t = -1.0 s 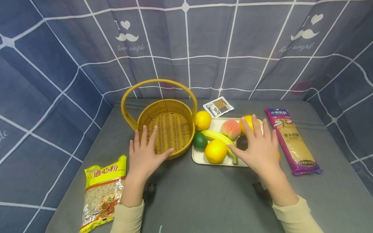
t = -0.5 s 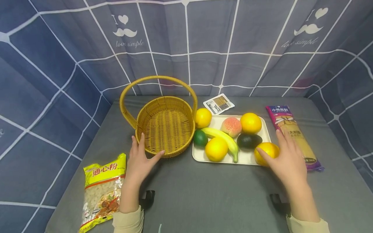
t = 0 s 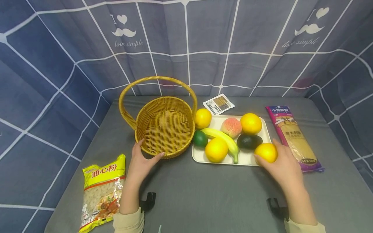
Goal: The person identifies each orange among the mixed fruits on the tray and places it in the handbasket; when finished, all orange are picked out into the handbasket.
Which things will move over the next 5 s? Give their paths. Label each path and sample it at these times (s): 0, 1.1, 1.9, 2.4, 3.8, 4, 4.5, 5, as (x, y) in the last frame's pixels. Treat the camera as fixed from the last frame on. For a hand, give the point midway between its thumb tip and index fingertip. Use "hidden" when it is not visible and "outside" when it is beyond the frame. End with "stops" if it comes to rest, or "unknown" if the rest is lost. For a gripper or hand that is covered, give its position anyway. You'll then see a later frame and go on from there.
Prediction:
orange: (266, 153) (257, 141) (185, 131) (157, 136) (153, 144) stops
right hand: (267, 148) (256, 135) (179, 130) (151, 135) (154, 132) (162, 124) (215, 99) (251, 101)

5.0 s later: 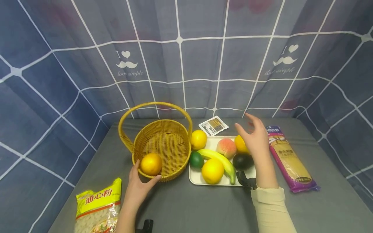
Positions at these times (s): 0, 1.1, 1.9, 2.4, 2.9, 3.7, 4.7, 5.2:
orange: (242, 144) (244, 144) (239, 132) (216, 132) (184, 141) (158, 141) (155, 144) (156, 144)
right hand: (241, 119) (246, 141) (242, 129) (217, 130) (183, 139) (157, 138) (153, 141) (153, 141)

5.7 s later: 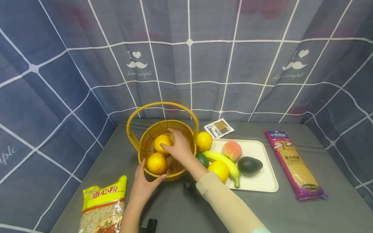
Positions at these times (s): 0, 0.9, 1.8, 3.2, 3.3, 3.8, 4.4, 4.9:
orange: (204, 141) (204, 141) (204, 141) (203, 139) (203, 139) (205, 135) (209, 131) (208, 129)
right hand: (163, 136) (183, 128) (207, 129) (201, 136) (202, 136) (204, 133) (208, 128) (207, 126)

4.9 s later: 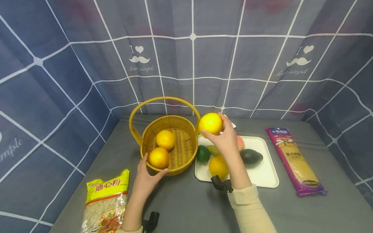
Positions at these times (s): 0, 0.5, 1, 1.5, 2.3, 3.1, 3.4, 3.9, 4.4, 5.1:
orange: (210, 125) (189, 137) (179, 149) (176, 153) (176, 154) (179, 155) stops
right hand: (210, 122) (187, 135) (176, 148) (173, 152) (172, 152) (176, 148) (185, 140) (213, 135) (221, 150) (219, 159)

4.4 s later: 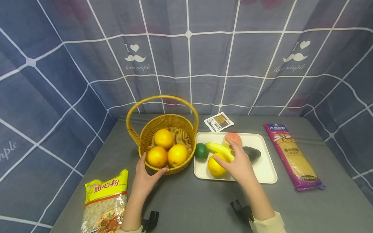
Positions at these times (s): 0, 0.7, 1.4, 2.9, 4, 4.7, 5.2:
orange: (218, 165) (217, 164) (211, 164) (209, 158) (176, 136) (176, 133) (175, 132)
right hand: (219, 148) (217, 157) (209, 164) (207, 156) (173, 133) (173, 130) (172, 129)

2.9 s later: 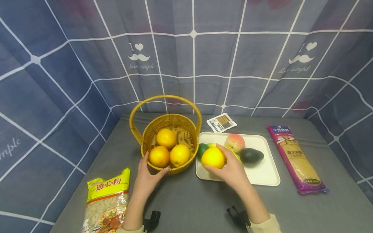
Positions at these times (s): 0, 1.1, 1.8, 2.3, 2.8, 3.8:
orange: (213, 159) (180, 137) (179, 134) (178, 132) (177, 131) (180, 134)
right hand: (210, 157) (176, 133) (176, 130) stops

